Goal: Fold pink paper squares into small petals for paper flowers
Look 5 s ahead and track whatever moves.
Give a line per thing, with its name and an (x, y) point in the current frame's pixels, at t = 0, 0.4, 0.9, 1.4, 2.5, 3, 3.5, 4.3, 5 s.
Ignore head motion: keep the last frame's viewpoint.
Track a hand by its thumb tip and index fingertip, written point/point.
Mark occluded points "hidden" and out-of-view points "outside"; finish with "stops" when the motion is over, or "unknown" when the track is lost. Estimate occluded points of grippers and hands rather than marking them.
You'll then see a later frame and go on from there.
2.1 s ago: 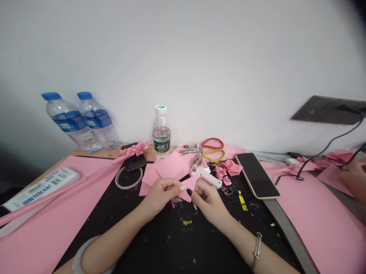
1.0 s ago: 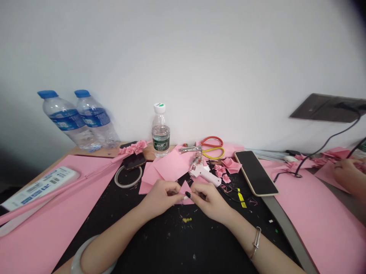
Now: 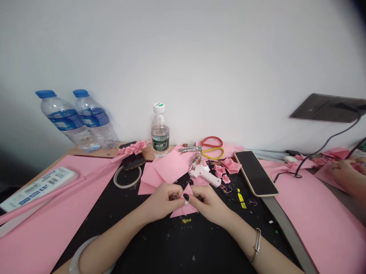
small folded pink paper: (185, 204) (185, 202) (183, 197) (184, 194) (180, 187) (181, 190) stops
left hand: (188, 200)/(174, 203) (187, 198)/(174, 201) (188, 190)/(183, 199) (191, 198)/(191, 203) (187, 191)/(189, 178) (189, 195)/(190, 179) (188, 192)/(191, 179) (189, 196)/(191, 180) (189, 197)/(191, 179)
right hand: (188, 195)/(200, 203) (188, 193)/(200, 202) (188, 190)/(196, 205) (187, 191)/(196, 200) (188, 195)/(188, 198) (192, 190)/(193, 192) (193, 186)/(196, 191) stops

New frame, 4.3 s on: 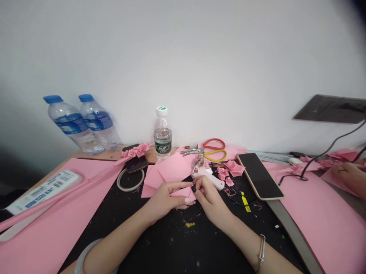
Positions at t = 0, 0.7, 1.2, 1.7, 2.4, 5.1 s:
small folded pink paper: (184, 193) (186, 195) (186, 197) (186, 194) (185, 194) (191, 185)
right hand: (197, 189)/(197, 192) (196, 190)/(198, 194) (196, 190)/(198, 193) (195, 189)/(199, 195) (195, 193)/(201, 204) (194, 190)/(199, 205)

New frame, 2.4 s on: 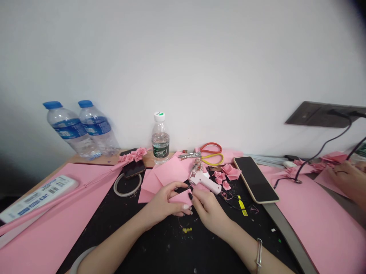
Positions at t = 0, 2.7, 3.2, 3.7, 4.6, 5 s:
small folded pink paper: (182, 198) (187, 189) (187, 189) (189, 186) (187, 191) (186, 187)
right hand: (192, 197)/(197, 208) (190, 194)/(196, 208) (190, 196)/(196, 210) (195, 190)/(197, 205) (194, 191)/(198, 202) (191, 195)/(195, 205)

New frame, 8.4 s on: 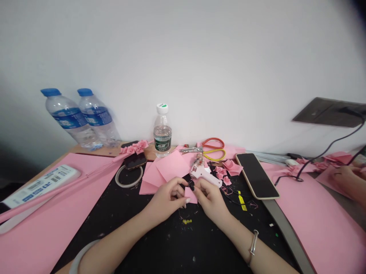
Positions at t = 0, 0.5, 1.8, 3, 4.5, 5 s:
small folded pink paper: (190, 196) (188, 195) (189, 198) (191, 206) (188, 187) (186, 191)
left hand: (189, 200)/(189, 188) (186, 191)/(189, 190) (188, 193)/(188, 197) (191, 199)/(188, 202) (189, 193)/(194, 182) (189, 193)/(194, 181)
right hand: (193, 187)/(198, 196) (189, 189)/(194, 196) (193, 189)/(197, 198) (191, 191)/(202, 203) (196, 184)/(196, 192) (192, 190)/(187, 181)

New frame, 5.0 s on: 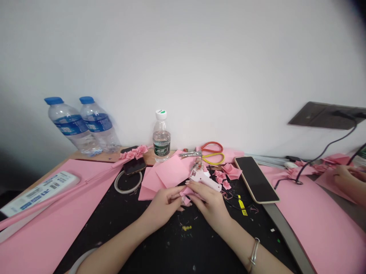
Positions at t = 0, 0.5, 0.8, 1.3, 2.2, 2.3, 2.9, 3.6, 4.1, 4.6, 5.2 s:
small folded pink paper: (186, 196) (185, 195) (187, 192) (187, 194) (179, 191) (179, 192) (185, 202) (186, 203) (186, 200) (186, 197) (187, 196)
left hand: (188, 197)/(193, 186) (186, 196)/(191, 185) (185, 194)/(189, 185) (188, 194)/(191, 191) (184, 189)/(186, 186) (183, 189)/(186, 186) (190, 202)/(191, 201) (191, 204)/(192, 203) (188, 199)/(189, 189) (185, 191)/(187, 190) (186, 194)/(187, 187)
right hand: (192, 194)/(186, 185) (195, 193)/(186, 183) (197, 192)/(189, 185) (197, 192)/(190, 187) (194, 203)/(181, 186) (194, 202)/(181, 187) (192, 195)/(200, 206) (192, 195)/(199, 207) (192, 193)/(198, 202) (190, 194)/(195, 203) (189, 195)/(195, 206)

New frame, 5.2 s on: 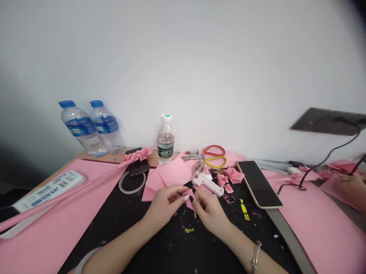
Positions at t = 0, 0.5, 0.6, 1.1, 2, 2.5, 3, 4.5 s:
left hand: (189, 196)/(190, 190) (183, 198)/(190, 188) (182, 198)/(189, 187) (184, 194)/(189, 186) (189, 194)/(186, 199) (189, 194)/(184, 200) (189, 195)/(181, 201) (189, 196)/(186, 199)
right hand: (192, 197)/(198, 209) (194, 199)/(199, 209) (193, 200)/(198, 210) (195, 195)/(198, 206) (192, 193)/(194, 201) (192, 194)/(193, 202) (191, 194)/(193, 203) (193, 193)/(195, 199)

